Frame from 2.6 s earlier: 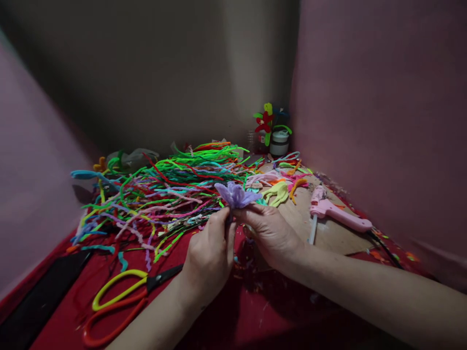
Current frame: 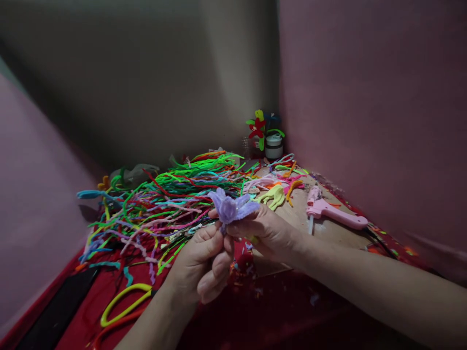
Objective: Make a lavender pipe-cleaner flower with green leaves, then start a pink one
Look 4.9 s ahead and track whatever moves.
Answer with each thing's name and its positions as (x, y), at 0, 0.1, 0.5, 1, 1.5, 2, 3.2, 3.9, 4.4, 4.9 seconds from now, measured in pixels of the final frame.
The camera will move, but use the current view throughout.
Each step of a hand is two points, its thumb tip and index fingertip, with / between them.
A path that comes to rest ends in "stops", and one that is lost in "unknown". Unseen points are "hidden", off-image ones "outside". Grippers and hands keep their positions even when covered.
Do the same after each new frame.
lavender pipe-cleaner flower: (231, 208) (231, 206) (231, 203) (233, 202) (227, 202) (230, 202) (232, 205) (235, 202) (217, 202) (204, 197)
left hand: (224, 231)/(231, 246) (229, 231)/(234, 244) (228, 227)/(228, 242) (232, 229)/(235, 235) (228, 222)/(228, 236) (230, 225)/(234, 240) (229, 227)/(236, 242) (231, 228)/(236, 243) (207, 221)/(196, 190) (197, 220)/(192, 200)
right hand: (228, 229)/(233, 236) (228, 225)/(230, 225) (227, 220)/(226, 218) (229, 218)/(227, 216) (227, 221)/(222, 215) (229, 219)/(229, 222) (232, 222)/(234, 222) (230, 222)/(227, 228) (219, 218)/(208, 216) (203, 212)/(196, 211)

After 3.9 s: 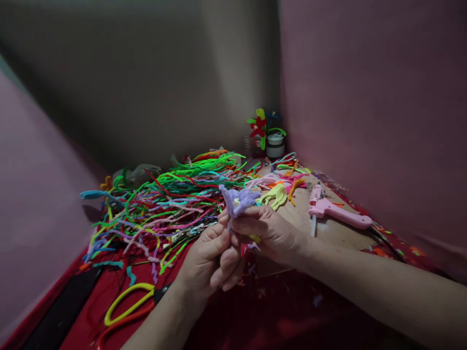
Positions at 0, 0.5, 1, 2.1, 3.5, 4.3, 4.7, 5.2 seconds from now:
lavender pipe-cleaner flower: (236, 202) (218, 202) (205, 197) (214, 205) (240, 184) (235, 187) (230, 186) (221, 188)
left hand: (232, 228)/(237, 244) (208, 221)/(197, 190) (198, 220)/(193, 200) (176, 202)/(180, 189) (233, 202)/(231, 194) (235, 204)/(235, 217) (234, 210)/(237, 220) (224, 210)/(227, 210)
right hand: (232, 222)/(228, 228) (220, 218)/(209, 216) (204, 212)/(197, 211) (213, 219)/(203, 225) (239, 194)/(231, 193) (233, 200)/(230, 202) (231, 202)/(232, 201) (218, 197)/(218, 198)

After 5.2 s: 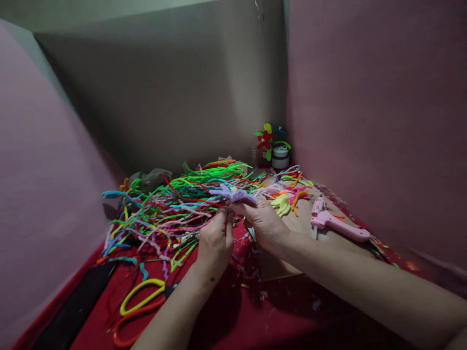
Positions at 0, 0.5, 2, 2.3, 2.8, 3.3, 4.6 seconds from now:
lavender pipe-cleaner flower: (233, 195) (233, 193) hidden (246, 197) (243, 208) (240, 212) (250, 194)
left hand: (234, 215)/(236, 215) (232, 210)/(234, 219) (211, 205)/(223, 209) (242, 224)/(243, 232) (216, 205)/(218, 211) (215, 205)/(213, 216) (239, 213)/(234, 206)

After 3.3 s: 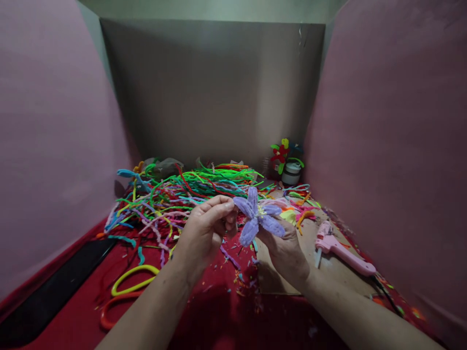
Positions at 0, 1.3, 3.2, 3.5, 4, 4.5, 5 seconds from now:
lavender pipe-cleaner flower: (257, 216) (267, 202) hidden (265, 206) (259, 210) stops
left hand: (235, 204)/(232, 214) (253, 217)/(247, 209) (242, 210)/(243, 213) (240, 209)/(243, 229) (273, 233)/(270, 241) (273, 233)/(263, 242) (275, 232)/(267, 243)
right hand: (251, 226)/(248, 225) (264, 205)/(261, 204) unknown

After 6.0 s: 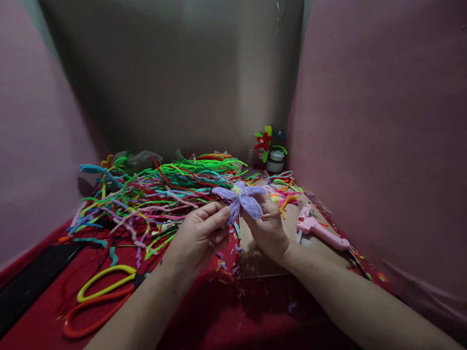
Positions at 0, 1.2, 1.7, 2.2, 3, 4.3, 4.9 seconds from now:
lavender pipe-cleaner flower: (238, 197) (237, 193) (235, 192) (238, 192) (235, 194) (241, 195) (233, 206)
left hand: (232, 208)/(225, 218) (235, 209)/(237, 216) (235, 205)/(236, 207) (235, 211)/(238, 205) (239, 209)/(237, 213) (219, 198)/(222, 196) (224, 207)/(217, 221)
right hand: (239, 204)/(236, 200) (232, 203)/(229, 203) (235, 201)/(230, 196) (236, 201)/(234, 198) (233, 204)/(227, 198) (242, 201)/(241, 194) (230, 213)/(226, 218)

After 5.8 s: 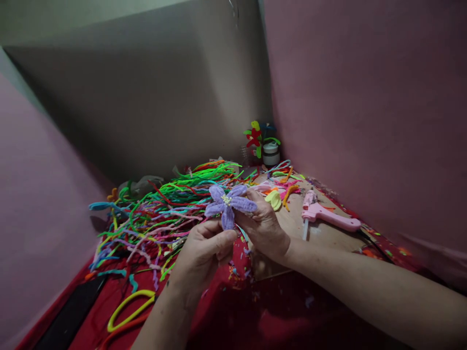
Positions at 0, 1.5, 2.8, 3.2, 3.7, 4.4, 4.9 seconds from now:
lavender pipe-cleaner flower: (228, 203) (226, 202) (231, 201) (233, 201) (224, 216) (226, 214) (229, 207)
left hand: (238, 232)/(230, 243) (230, 214)/(226, 232) (228, 217)/(231, 223) (209, 212)/(214, 213) (212, 228)/(215, 241) (223, 242)/(224, 245) (243, 238)/(239, 238)
right hand: (230, 212)/(224, 208) (225, 211)/(216, 212) (226, 211)/(223, 208) (228, 209)/(226, 206) (224, 224)/(221, 223) (227, 220)/(225, 225) (231, 214)/(229, 208)

